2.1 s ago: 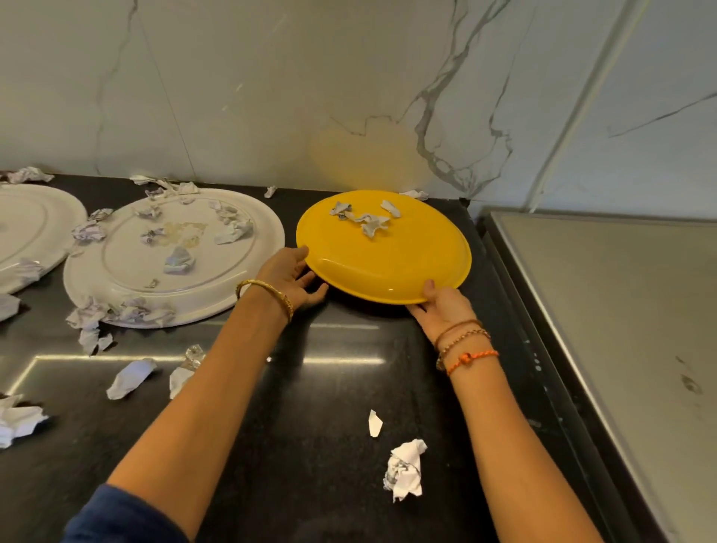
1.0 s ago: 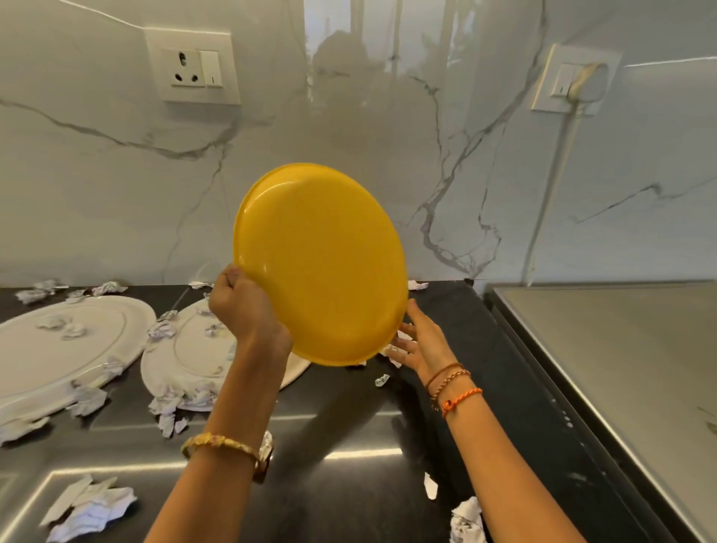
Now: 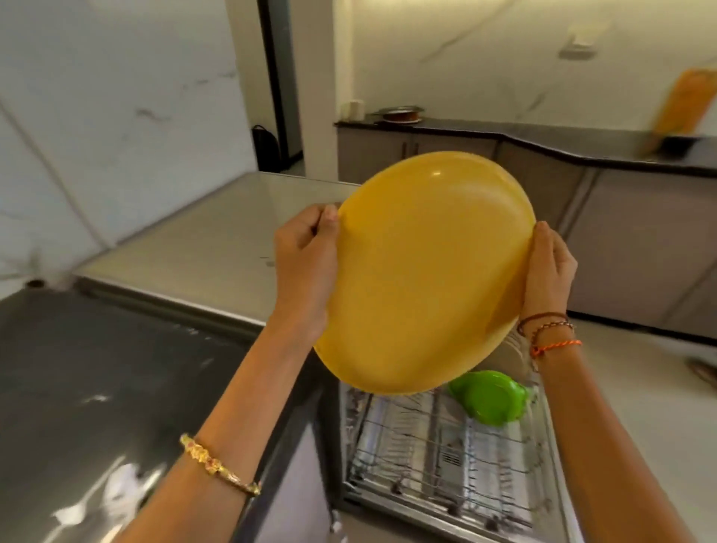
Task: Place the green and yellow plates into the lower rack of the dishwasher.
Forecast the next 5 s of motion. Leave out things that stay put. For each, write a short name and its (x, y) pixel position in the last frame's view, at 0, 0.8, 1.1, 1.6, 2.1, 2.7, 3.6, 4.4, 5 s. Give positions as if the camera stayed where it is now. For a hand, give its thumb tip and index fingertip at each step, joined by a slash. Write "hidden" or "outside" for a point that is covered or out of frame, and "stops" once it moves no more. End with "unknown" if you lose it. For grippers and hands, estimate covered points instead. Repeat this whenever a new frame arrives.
yellow plastic plate: (423, 272) (545, 383) (516, 393) (511, 408) (514, 397) (513, 415) (497, 413) (505, 400) (493, 399)
left hand: (329, 204)/(356, 218) (494, 347)/(495, 351) (468, 371)/(477, 372) (464, 392)/(467, 391) (462, 383)/(467, 376) (463, 396)/(467, 396) (458, 398)/(455, 399) (474, 376)/(461, 380) (467, 381)/(452, 382)
right hand: (538, 222)/(519, 236) (589, 389)/(600, 385) (546, 395)/(560, 394) (539, 409)/(553, 411) (547, 397)/(558, 398) (544, 419)/(557, 418) (528, 416)/(540, 410) (536, 410)/(546, 412) (531, 411)/(535, 403)

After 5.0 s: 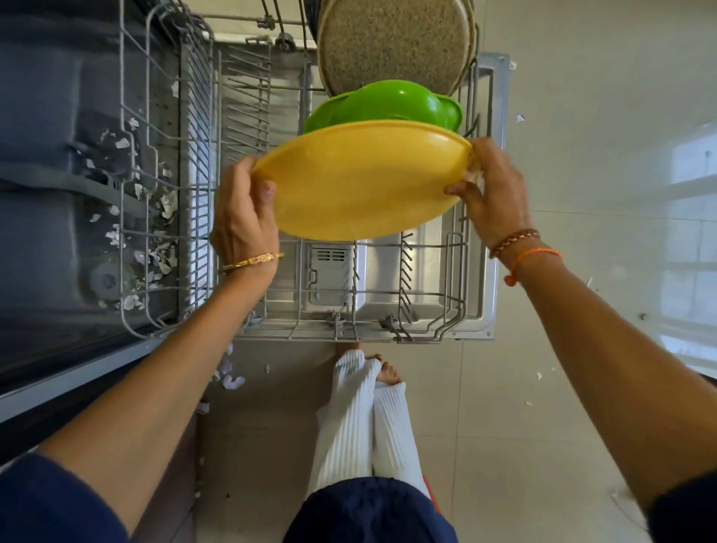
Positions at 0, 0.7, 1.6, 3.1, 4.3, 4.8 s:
yellow plastic plate: (362, 180) (377, 159) (394, 252) (388, 238) (377, 289) (377, 289)
left hand: (270, 170)/(263, 158) (288, 124)/(277, 115) (312, 222)/(305, 239) (264, 212)/(284, 233) unknown
right hand: (450, 180)/(463, 156) (453, 169)/(471, 133) (490, 222)/(488, 230) (487, 205)/(480, 222) unknown

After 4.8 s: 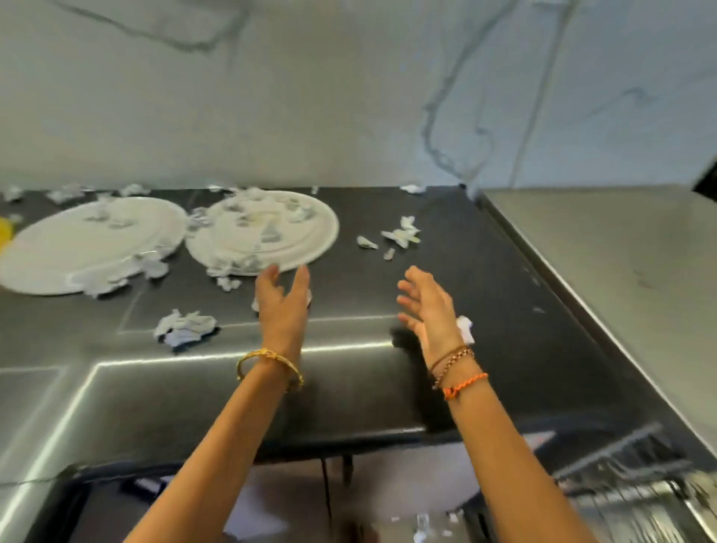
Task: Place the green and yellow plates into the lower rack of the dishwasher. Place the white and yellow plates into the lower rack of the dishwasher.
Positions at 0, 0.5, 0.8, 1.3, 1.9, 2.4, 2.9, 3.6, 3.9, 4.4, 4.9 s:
white plate with sticker residue: (262, 231) (262, 231) (262, 231) (266, 227) (267, 226) (250, 219) (225, 160) (284, 168) (407, 224) outside outside
left hand: (299, 265)/(275, 261) (203, 253)/(207, 251) (206, 250)/(208, 261) (197, 240)/(194, 248) (204, 234)/(195, 235) (202, 239)/(199, 231) (162, 168)/(170, 162) (177, 179)/(185, 180) (301, 209)/(309, 208) outside outside
right hand: (406, 267)/(397, 270) (304, 253)/(299, 261) (302, 253)/(318, 254) (295, 248)/(305, 243) (280, 236)/(296, 232) (300, 236)/(327, 227) (297, 227)/(307, 221) (355, 169)/(360, 171) (496, 234)/(496, 235) outside outside

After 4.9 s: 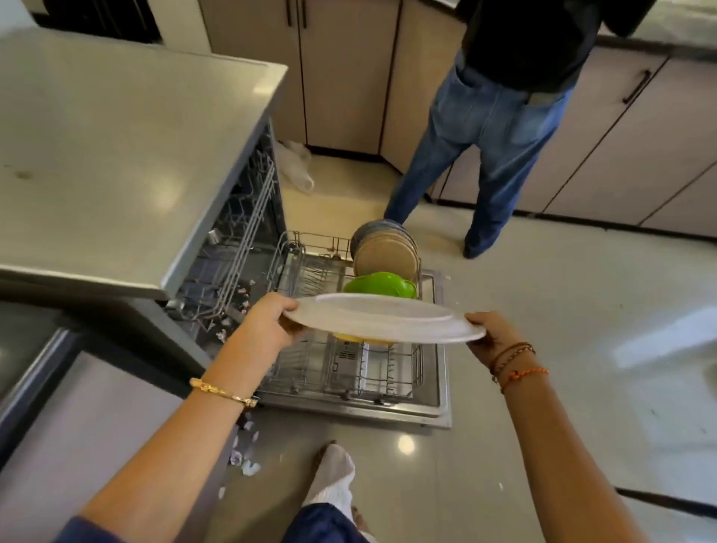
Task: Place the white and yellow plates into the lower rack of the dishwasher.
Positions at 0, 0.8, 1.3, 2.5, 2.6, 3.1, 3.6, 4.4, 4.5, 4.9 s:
white plate with sticker residue: (383, 318) (380, 341) (383, 337) (377, 334) (375, 336) (371, 347) (371, 355) (378, 329) (377, 330) (374, 334)
left hand: (299, 308)/(302, 305) (334, 339)/(337, 336) (342, 336)/(344, 332) (343, 323)/(342, 331) (344, 325)/(331, 336) (337, 338)/(319, 343) (340, 366)/(328, 361) (342, 314)/(337, 329) (340, 314)/(333, 329) (340, 322)/(344, 332)
right hand: (468, 321)/(463, 320) (427, 343)/(427, 339) (423, 336)/(423, 334) (411, 333)/(416, 338) (412, 335)/(417, 336) (410, 349)/(422, 353) (405, 367)/(399, 367) (404, 325)/(395, 330) (405, 325)/(395, 331) (400, 328)/(394, 336)

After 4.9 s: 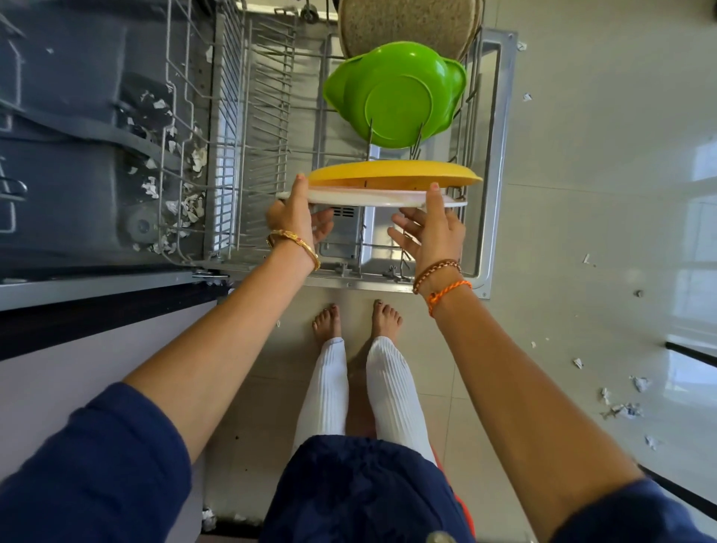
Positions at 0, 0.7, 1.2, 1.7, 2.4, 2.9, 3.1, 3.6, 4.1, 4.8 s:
white plate with sticker residue: (373, 198) (370, 217) (369, 220) (371, 237) (373, 247) (377, 224) (379, 222) (366, 250) (364, 253) hidden
left hand: (303, 176)/(314, 195) (289, 202)/(302, 226) (300, 224)/(288, 244) (318, 270)/(314, 264) (305, 265)/(302, 254) (317, 223)/(321, 224) (322, 213)/(324, 220) (310, 245)/(301, 260) (303, 268)/(301, 265) unknown
right hand: (427, 185)/(413, 201) (432, 216)/(416, 229) (426, 226)/(435, 242) (409, 263)/(417, 267) (421, 268)/(432, 258) (435, 225)/(436, 230) (435, 223)/(461, 227) (420, 249)/(444, 254) (438, 261)/(462, 262) unknown

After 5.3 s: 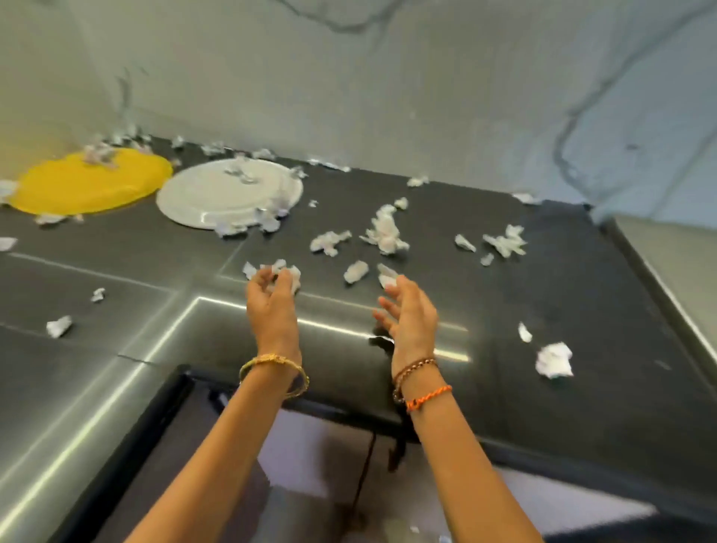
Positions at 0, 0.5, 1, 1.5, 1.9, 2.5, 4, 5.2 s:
plain white plate: (230, 193) (230, 193) (241, 174) (260, 175) (274, 176) (267, 138) outside outside
left hand: (281, 268)/(273, 261) (177, 219)/(186, 227) (187, 191)/(186, 193) (207, 194)/(211, 194) (217, 199)/(224, 192) (228, 153)/(227, 135) outside outside
right hand: (394, 278)/(389, 279) (286, 199)/(284, 216) (295, 184)/(280, 207) (285, 199)/(284, 196) (293, 217)/(300, 196) (303, 193)/(305, 191) unknown

